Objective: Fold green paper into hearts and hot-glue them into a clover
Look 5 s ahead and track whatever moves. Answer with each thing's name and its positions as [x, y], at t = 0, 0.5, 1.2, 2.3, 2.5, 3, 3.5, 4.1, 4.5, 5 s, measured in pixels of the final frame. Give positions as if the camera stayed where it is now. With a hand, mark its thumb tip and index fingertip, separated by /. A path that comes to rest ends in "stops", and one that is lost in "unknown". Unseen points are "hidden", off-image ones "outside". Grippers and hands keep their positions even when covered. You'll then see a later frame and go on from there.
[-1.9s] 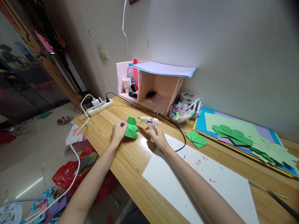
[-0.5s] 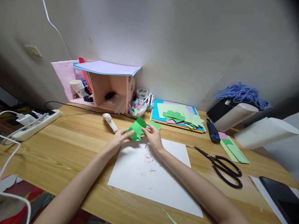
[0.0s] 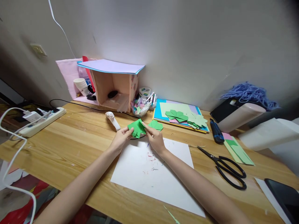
white hot glue gun: [112, 119] [112, 119] [112, 119] [112, 119] [112, 119] [112, 119] [112, 119] [106, 120] [126, 122] [125, 125]
green folded paper heart: [137, 129] [136, 129] [134, 130] [137, 136] [137, 136] [138, 133] [129, 128] [93, 119] [108, 129] [113, 133]
left hand: [135, 129]/[137, 126] [133, 126]/[136, 126] [131, 124]/[134, 126] [139, 139]/[139, 135] [139, 139]/[139, 134] [137, 133]/[136, 128] [124, 121]/[124, 120] [89, 115]/[89, 116] [105, 124]/[104, 124] [111, 127]/[111, 127]
right hand: [146, 130]/[142, 123] [145, 133]/[140, 123] [142, 136]/[137, 126] [143, 132]/[142, 132] [143, 132]/[143, 134] [144, 130]/[144, 134] [147, 128]/[142, 127] [111, 128]/[111, 125] [129, 128]/[127, 128] [127, 132]/[126, 132]

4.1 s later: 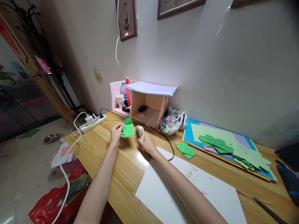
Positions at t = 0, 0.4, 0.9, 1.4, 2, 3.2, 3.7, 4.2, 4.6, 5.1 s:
white hot glue gun: [141, 131] [160, 138] [159, 140] [159, 141] [159, 140] [159, 139] [155, 136] [150, 135] [146, 133] [146, 133]
green folded paper heart: [128, 128] [138, 139] [141, 144] [141, 144] [142, 144] [141, 142] [139, 131] [155, 139] [163, 145] [164, 147]
left hand: [126, 124]/[125, 124] [136, 134]/[135, 134] [140, 138]/[140, 138] [141, 138]/[140, 137] [141, 138]/[141, 137] [139, 136]/[139, 135] [135, 125]/[135, 124] [148, 134]/[147, 131] [156, 141]/[156, 137] [160, 144]/[157, 139]
right hand: [141, 139]/[141, 136] [158, 144]/[156, 143] [156, 147]/[154, 146] [156, 147]/[155, 147] [156, 147]/[156, 149] [157, 147]/[157, 148] [152, 143]/[151, 143] [151, 148]/[152, 145] [164, 151]/[160, 155] [166, 151]/[162, 158]

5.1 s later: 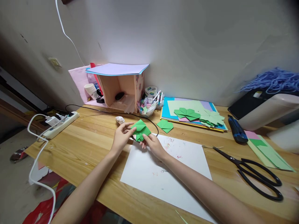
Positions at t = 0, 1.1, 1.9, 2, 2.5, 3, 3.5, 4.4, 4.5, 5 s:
green folded paper heart: [141, 131] [140, 134] [141, 136] [141, 137] [140, 139] [143, 141] [142, 141] [141, 138] [145, 132] [154, 130]
left hand: [136, 128]/[134, 124] [141, 133]/[139, 134] [143, 139]/[142, 136] [143, 139]/[142, 137] [143, 140]/[141, 140] [145, 140]/[143, 140] [145, 141]/[143, 141] [143, 137]/[142, 136] [142, 134]/[142, 132] [155, 131]/[155, 131]
right hand: [142, 134]/[141, 141] [143, 135]/[143, 142] [143, 135]/[143, 136] [143, 135]/[144, 137] [144, 134]/[144, 136] [143, 135]/[145, 138] [146, 134]/[145, 136] [148, 131]/[145, 134] [153, 130]/[150, 131] [162, 136]/[159, 134]

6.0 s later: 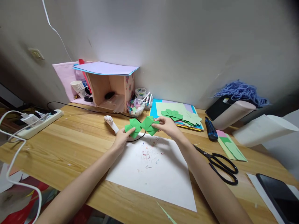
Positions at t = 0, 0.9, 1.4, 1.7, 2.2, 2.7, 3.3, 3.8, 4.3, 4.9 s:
green folded paper heart: [133, 128] [135, 130] [134, 128] [134, 128] [134, 128] [139, 133] [137, 132] [134, 129] [136, 131] [140, 132]
green folded paper heart: [149, 126] [149, 128] [147, 126] [147, 127] [156, 127] [158, 133] stops
joined green paper hearts: [171, 114] [171, 114] [171, 114] [171, 114] [171, 114] [170, 113] [170, 112] [150, 130] [154, 131] [165, 121]
left hand: [135, 128]/[136, 128] [138, 130]/[139, 129] [138, 129]/[138, 127] [138, 130]/[138, 128] [137, 129]/[135, 128] [141, 132]/[139, 133] [141, 131]/[139, 131] [136, 128]/[136, 127] [139, 131]/[138, 130] [141, 132]/[138, 136]
right hand: [152, 125]/[155, 123] [149, 127]/[151, 127] [147, 124]/[150, 125] [147, 126]/[149, 125] [157, 126]/[158, 126] [174, 113]/[178, 110] [172, 112]/[174, 111] [154, 132]/[151, 126] [158, 130]/[155, 125] [167, 123]/[168, 122]

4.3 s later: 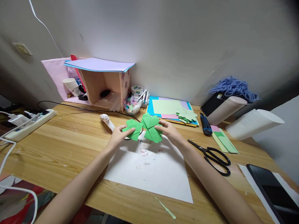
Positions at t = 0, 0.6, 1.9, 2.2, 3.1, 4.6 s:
green folded paper heart: [133, 129] [137, 130] [140, 132] [136, 131] [140, 136] [141, 140]
joined green paper hearts: [151, 128] [162, 118] [159, 124] [155, 125] [155, 126] [152, 129]
left hand: [136, 129]/[135, 128] [138, 130]/[135, 134] [140, 131]/[139, 130] [139, 131]/[132, 121] [140, 131]/[140, 130] [141, 133]/[142, 133]
right hand: [155, 127]/[152, 122] [163, 120]/[165, 119] [161, 123]/[163, 121] [158, 125]/[161, 117] [156, 126]/[158, 122] [152, 129]/[153, 126]

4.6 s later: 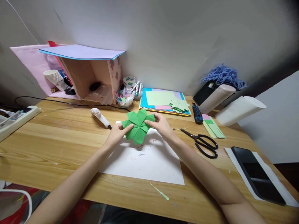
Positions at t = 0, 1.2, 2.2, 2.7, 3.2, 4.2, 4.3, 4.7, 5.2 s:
white hot glue gun: [100, 116] [100, 116] [99, 118] [104, 117] [97, 129] [97, 130] [97, 130] [97, 129] [100, 128]
green folded paper heart: [134, 132] [128, 139] [78, 144] [78, 144] [77, 142] [76, 143] [76, 143] [77, 144] [80, 144]
joined green paper hearts: [144, 120] [138, 127] [88, 137] [87, 136] [86, 138] [84, 138] [84, 138] [85, 138] [87, 137]
left hand: [134, 125]/[135, 126] [131, 134]/[131, 131] [85, 152]/[89, 143] [88, 145]/[87, 146] [87, 144]/[88, 146] [87, 144]/[88, 146] [87, 144]/[88, 146] [87, 144]/[88, 146] [89, 143]/[90, 141]
right hand: [145, 121]/[146, 118] [138, 130]/[138, 125] [102, 129]/[102, 126] [106, 126]/[108, 128] [103, 136]/[107, 141] [102, 136]/[111, 141] [102, 136]/[111, 141] [101, 136]/[110, 140] [103, 134]/[106, 139]

